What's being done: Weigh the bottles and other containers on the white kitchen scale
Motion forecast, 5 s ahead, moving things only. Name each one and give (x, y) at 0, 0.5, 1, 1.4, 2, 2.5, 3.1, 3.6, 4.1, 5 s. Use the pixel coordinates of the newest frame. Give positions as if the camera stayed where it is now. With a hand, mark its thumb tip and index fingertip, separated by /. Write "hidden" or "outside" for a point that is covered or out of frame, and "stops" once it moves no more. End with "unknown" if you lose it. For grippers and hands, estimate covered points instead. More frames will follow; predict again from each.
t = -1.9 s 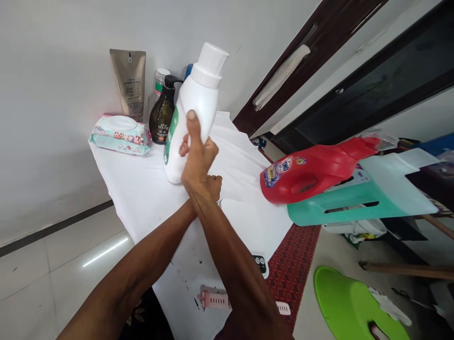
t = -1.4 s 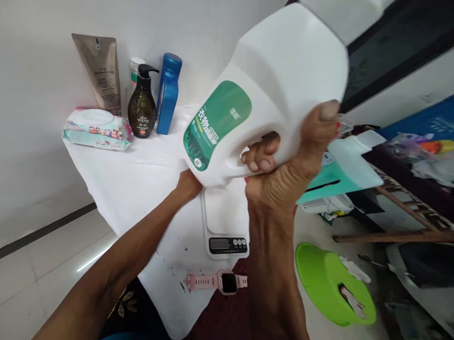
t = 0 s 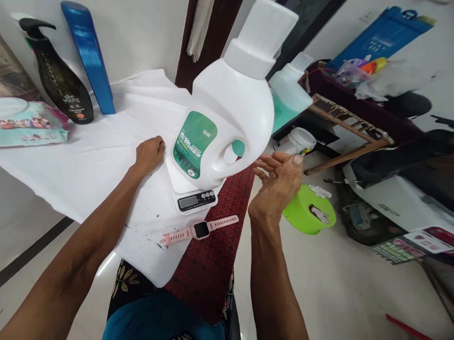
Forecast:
large white detergent jug with green label: (227, 115) (217, 119) (273, 131) (271, 134) (282, 132) stops
dark olive pump bottle: (62, 83) (62, 83) (62, 83) (62, 83) (62, 83) (62, 83) (62, 83) (62, 83) (111, 104) (224, 153)
pink smartwatch: (201, 230) (201, 230) (201, 230) (201, 230) (201, 230) (193, 232) (179, 244) (183, 241) stops
left hand: (160, 145)/(163, 148) (161, 144)/(162, 147) (160, 144)/(162, 148) (160, 144)/(161, 147) (158, 141)/(160, 145) (155, 149)/(156, 150) (124, 155)/(123, 156) (78, 92)/(19, 57) unknown
right hand: (302, 152)/(274, 155) (233, 122)/(224, 135) (290, 131)/(281, 159) (291, 135)/(277, 153) (231, 191)/(232, 199) (221, 231)/(219, 226) (205, 238)/(203, 244) (230, 177)/(227, 187) (229, 176)/(226, 185) (235, 180)/(232, 191)

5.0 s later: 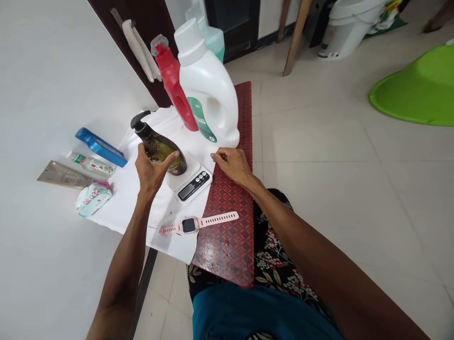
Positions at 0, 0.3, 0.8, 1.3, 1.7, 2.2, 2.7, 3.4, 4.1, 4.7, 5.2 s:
dark olive pump bottle: (162, 151) (163, 151) (157, 131) (169, 103) (168, 106) stops
blue plastic bottle: (101, 147) (101, 147) (101, 147) (101, 147) (101, 147) (106, 148) (116, 145) (162, 144) (161, 141) (163, 115) (164, 116)
left hand: (179, 151)/(154, 149) (175, 155)/(153, 147) (170, 141)/(152, 134) (175, 112)/(160, 106) (175, 118)/(159, 109) (110, 140)/(99, 146) (119, 143)/(105, 147) (165, 151)/(146, 143) (162, 154)/(145, 156) (162, 119)/(148, 122) (148, 133)/(132, 129)

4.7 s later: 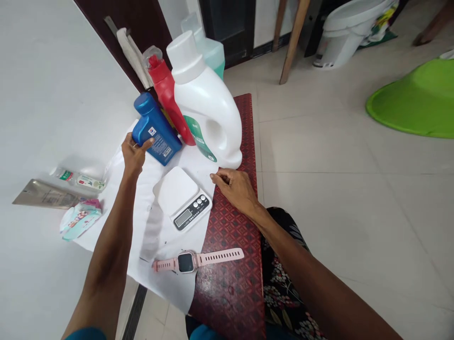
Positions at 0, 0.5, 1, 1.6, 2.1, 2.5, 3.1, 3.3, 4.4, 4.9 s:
pink and teal wet wipes pack: (81, 219) (81, 219) (81, 219) (90, 222) (108, 222) (103, 229) (167, 190) (165, 192) (131, 153) (145, 156)
left hand: (155, 137)/(139, 139) (139, 151)/(122, 145) (68, 211)/(37, 227) (98, 225)/(73, 220) (123, 223)/(84, 219) (105, 228)/(81, 231) (173, 202)/(153, 175) (156, 205)/(127, 178) (131, 154)/(123, 158) (129, 158)/(112, 154)
right hand: (211, 175)/(217, 188) (209, 180)/(214, 187) (208, 184)/(213, 186) (209, 183)/(215, 187) (209, 182)/(213, 188) (209, 179)/(213, 190) (211, 177)/(215, 189) (211, 177)/(215, 189) (210, 176)/(218, 189) (210, 180)/(216, 184)

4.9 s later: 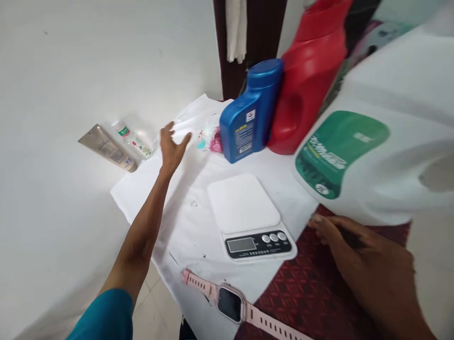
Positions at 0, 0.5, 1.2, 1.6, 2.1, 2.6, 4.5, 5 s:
beige squeeze tube: (106, 147) (104, 147) (133, 160) (231, 167) (232, 167) (267, 138) (307, 95) (307, 95)
clear bottle with white cap and green label: (133, 139) (133, 139) hidden hidden hidden hidden hidden (195, 174)
left hand: (191, 133)/(173, 122) (121, 149)/(100, 149) (158, 175)/(146, 170) (259, 195)/(226, 178) (237, 199)/(203, 164) (272, 160)/(249, 149) unknown
right hand: (313, 218)/(312, 224) (313, 218)/(314, 225) (314, 218)/(308, 229) (324, 219)/(321, 240) (329, 222)/(317, 237) (327, 219)/(318, 236) (311, 218)/(310, 226) (317, 219)/(308, 230)

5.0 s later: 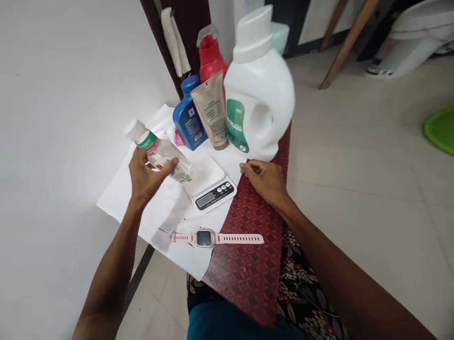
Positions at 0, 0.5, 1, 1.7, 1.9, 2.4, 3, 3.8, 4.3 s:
pink and teal wet wipes pack: (177, 138) (177, 138) (177, 138) (177, 138) (177, 138) (177, 138) (175, 136) (164, 145) (188, 170)
clear bottle with white cap and green label: (160, 152) (186, 151) (187, 151) (230, 126) (227, 130) stops
left hand: (175, 159)/(161, 151) (201, 163)/(182, 148) (190, 163)/(165, 137) (250, 137)/(226, 116) (244, 136)/(222, 123) (177, 160)/(170, 160) (182, 147)/(168, 128) (167, 151)/(152, 141) (187, 182)/(169, 157)
right hand: (241, 165)/(242, 175) (243, 164)/(245, 177) (243, 164)/(245, 176) (249, 159)/(252, 177) (249, 159)/(251, 176) (246, 162)/(248, 178) stops

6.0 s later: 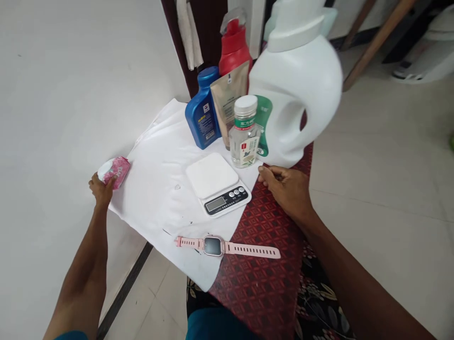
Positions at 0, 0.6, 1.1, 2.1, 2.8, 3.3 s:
blue plastic bottle: (203, 111) (203, 108) (187, 121) (209, 146) (185, 143) (124, 141)
left hand: (119, 178)/(102, 175) (211, 122)/(193, 112) (187, 130)/(174, 127) (201, 168)/(178, 149) (181, 151)/(173, 151) (125, 146)/(117, 151)

